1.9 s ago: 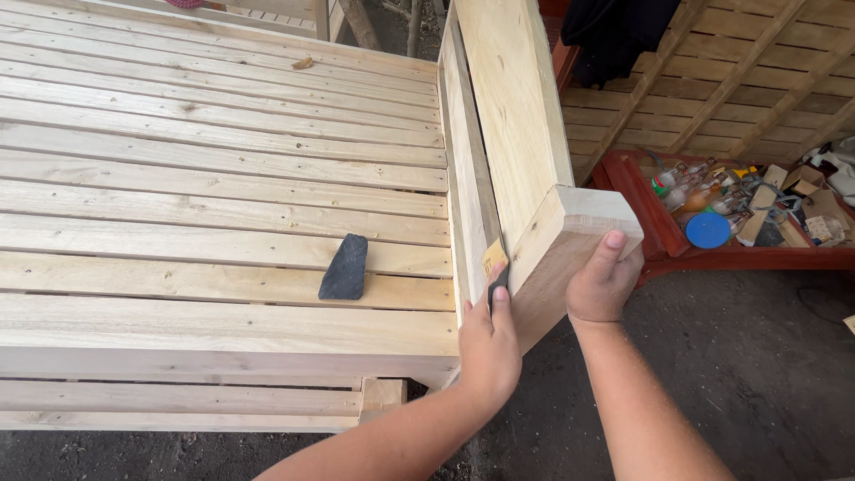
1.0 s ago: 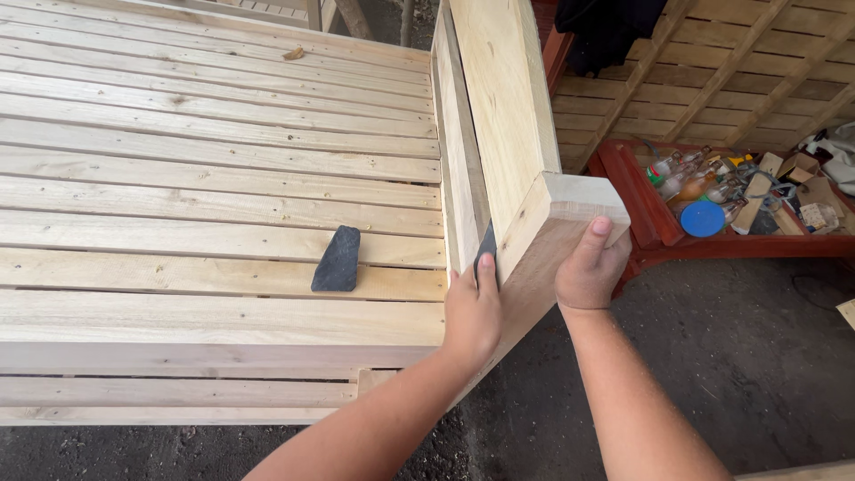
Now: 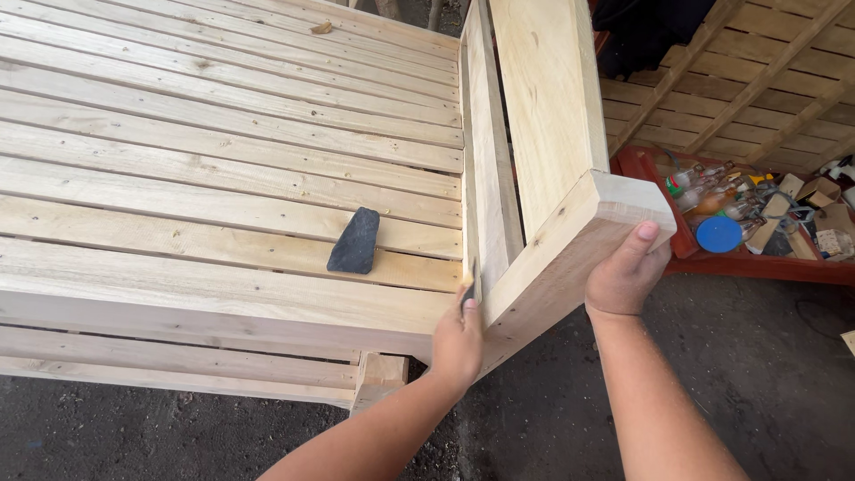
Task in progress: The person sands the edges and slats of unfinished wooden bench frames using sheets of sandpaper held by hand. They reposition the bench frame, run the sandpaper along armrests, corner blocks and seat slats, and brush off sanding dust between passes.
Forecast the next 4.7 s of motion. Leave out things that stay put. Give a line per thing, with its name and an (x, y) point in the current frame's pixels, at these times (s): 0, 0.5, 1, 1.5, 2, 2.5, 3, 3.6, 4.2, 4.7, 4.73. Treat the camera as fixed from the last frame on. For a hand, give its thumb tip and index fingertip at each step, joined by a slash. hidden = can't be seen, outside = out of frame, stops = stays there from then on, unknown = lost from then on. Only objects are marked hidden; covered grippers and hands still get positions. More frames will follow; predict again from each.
rectangular dark sandpaper sheet: (470, 289) (450, 288) (322, 288) stops
worn folded dark sandpaper with tan backing: (355, 242) (355, 242) (355, 242) (471, 261) (500, 265) (482, 286) (490, 230) (489, 245) (476, 248) (476, 275) (478, 286)
left hand: (471, 309)/(471, 293) (439, 292)/(438, 304) (367, 251)/(335, 252) (476, 312)/(476, 281) (516, 295)/(516, 321) (482, 294)/(488, 315) (497, 252)/(501, 284) (513, 273)/(512, 311) (495, 278)/(498, 316) (498, 298)/(498, 336) (499, 303)/(498, 342)
right hand: (651, 226)/(626, 203) (659, 239)/(639, 209) (696, 267)/(675, 226) (714, 280)/(698, 237) (690, 266)/(663, 223) (679, 243)/(657, 204) (681, 249)/(675, 213) (582, 290)/(627, 251) (568, 298)/(611, 260) (573, 301)/(618, 258) (573, 302)/(618, 260)

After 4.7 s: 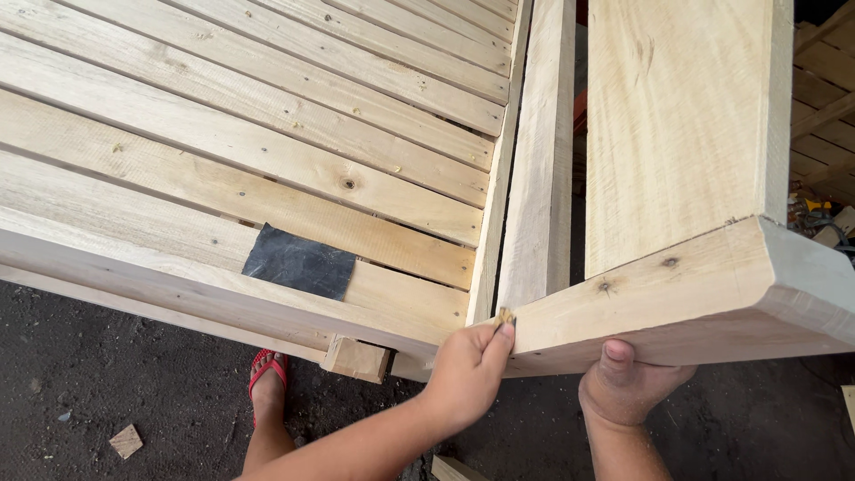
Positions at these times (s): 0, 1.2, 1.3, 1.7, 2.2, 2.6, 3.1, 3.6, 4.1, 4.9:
worn folded dark sandpaper with tan backing: (505, 317) (507, 297) (524, 243) (492, 328) (526, 318) (494, 323) (522, 306) (501, 313) (506, 331) (517, 292)
left hand: (512, 308)/(500, 351) (513, 301)/(506, 345) (524, 262)/(524, 288) (500, 332)/(509, 306) (516, 333)/(529, 309) (501, 330)/(512, 308) (507, 327)/(518, 304) (496, 324)/(505, 302) (504, 331)/(515, 305) (508, 314)/(515, 292)
right hand: (615, 347)/(675, 295) (613, 344)/(675, 296) (613, 345)/(676, 295) (616, 344)/(676, 292) (627, 336)/(683, 290) (622, 330)/(688, 288) (621, 332)/(685, 289) (614, 331)/(678, 285) (615, 336)/(680, 287) (617, 329)/(677, 287)

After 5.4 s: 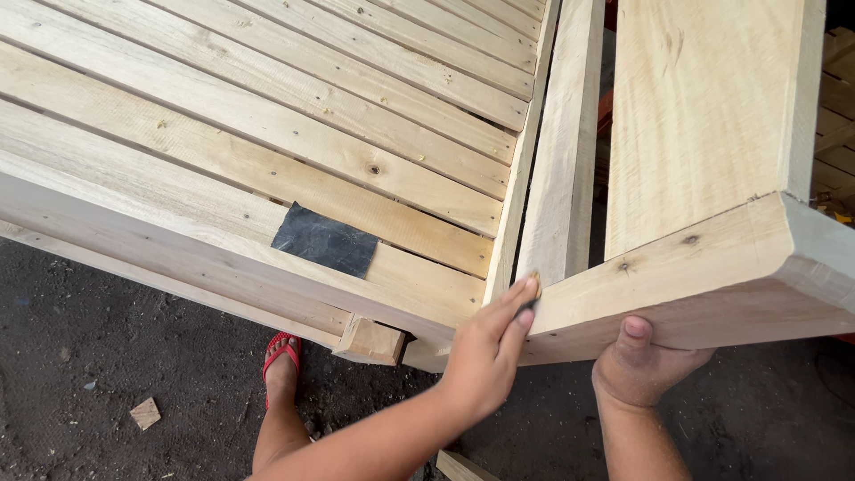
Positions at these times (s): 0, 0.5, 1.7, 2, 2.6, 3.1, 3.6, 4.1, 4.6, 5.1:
worn folded dark sandpaper with tan backing: (529, 298) (522, 337) (491, 275) (474, 298) (473, 284) (471, 292) (487, 279) (490, 304) (528, 258) (522, 287)
left hand: (534, 303)/(541, 269) (519, 352)/(535, 321) (490, 280)/(500, 299) (484, 286)/(496, 306) (478, 287)/(492, 303) (477, 297)/(495, 302) (492, 295)/(502, 301) (505, 309)/(513, 288) (528, 296)/(538, 266) (531, 311)/(541, 283)
right hand: (633, 321)/(694, 284) (632, 330)/(697, 286) (595, 316)/(679, 276) (589, 315)/(669, 272) (575, 304)/(647, 266) (579, 302)/(660, 263) (595, 306)/(680, 268) (609, 300)/(686, 266) (623, 300)/(697, 264) (628, 298)/(704, 267)

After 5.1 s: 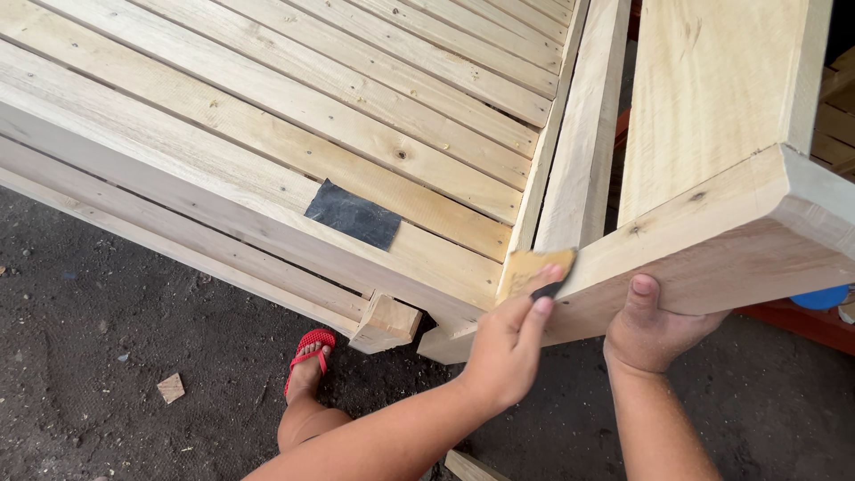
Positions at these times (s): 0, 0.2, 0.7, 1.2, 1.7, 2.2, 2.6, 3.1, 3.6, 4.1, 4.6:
worn folded dark sandpaper with tan backing: (538, 273) (559, 253) (578, 208) (559, 265) (493, 291) (509, 256) (469, 220) (505, 240) (520, 319) (530, 370) (528, 364)
left hand: (546, 295)/(558, 271) (562, 282)/(573, 253) (600, 237)/(611, 230) (555, 284)/(575, 264) (513, 284)/(515, 286) (518, 264)/(525, 276) (442, 196)/(450, 210) (483, 216)/(483, 213) (457, 238)/(481, 221) stops
right hand: (643, 285)/(722, 262) (642, 283)/(720, 258) (639, 286)/(716, 257) (633, 284)/(719, 262) (629, 289)/(710, 260) (618, 288)/(726, 271) (422, 299)/(494, 271) (479, 282)/(513, 245) (506, 344)/(538, 339) (511, 373)/(534, 379) (506, 374)/(528, 380)

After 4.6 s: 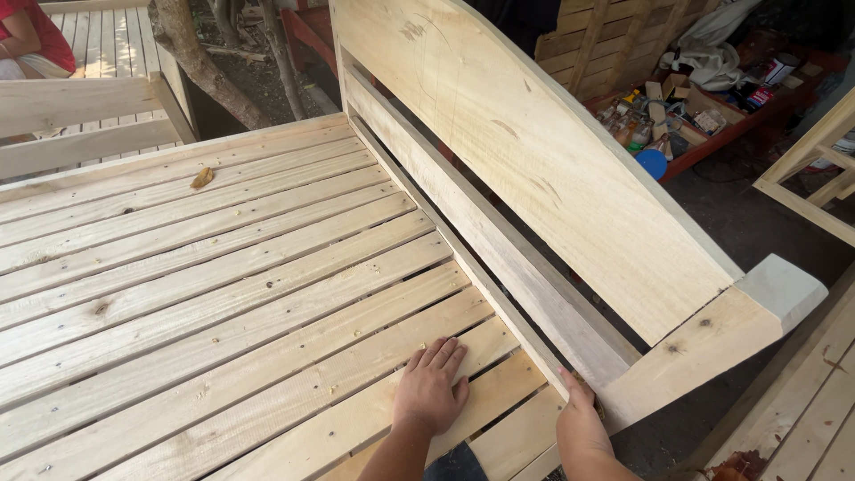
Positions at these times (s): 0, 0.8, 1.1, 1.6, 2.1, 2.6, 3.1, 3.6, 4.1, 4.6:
worn folded dark sandpaper with tan backing: (584, 396) (580, 397) (583, 402) (584, 405) (586, 408) (600, 402) stops
right hand: (582, 420)/(595, 405) (582, 440)/(583, 414) (590, 446)/(587, 414) (584, 443)/(592, 422) (586, 447)/(591, 418) (591, 445)/(596, 418) (588, 445)/(592, 416) (590, 437)/(593, 418) (588, 438)/(595, 427) (583, 444)/(586, 421)

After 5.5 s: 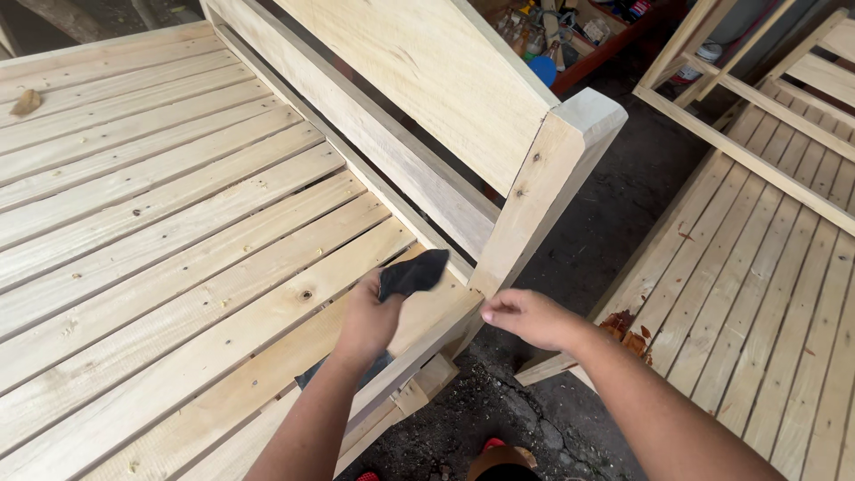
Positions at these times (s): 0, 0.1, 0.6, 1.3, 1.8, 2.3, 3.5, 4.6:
worn folded dark sandpaper with tan backing: (413, 274) (375, 255) (436, 281) (448, 280) (446, 287) (451, 278) (463, 269) (431, 295)
left hand: (405, 296)/(412, 279) (361, 284)/(359, 266) (446, 282)/(440, 273) (451, 263)/(432, 244) (447, 272)/(426, 253) (461, 267)/(443, 244) (476, 264)/(453, 238) (422, 278)/(422, 278)
right hand: (487, 320)/(487, 317) (508, 323)/(517, 310) (489, 212)/(472, 170) (468, 209)/(445, 182) (481, 184)/(445, 166) (513, 171)/(462, 140) (533, 162)/(476, 126) (466, 319)/(435, 301)

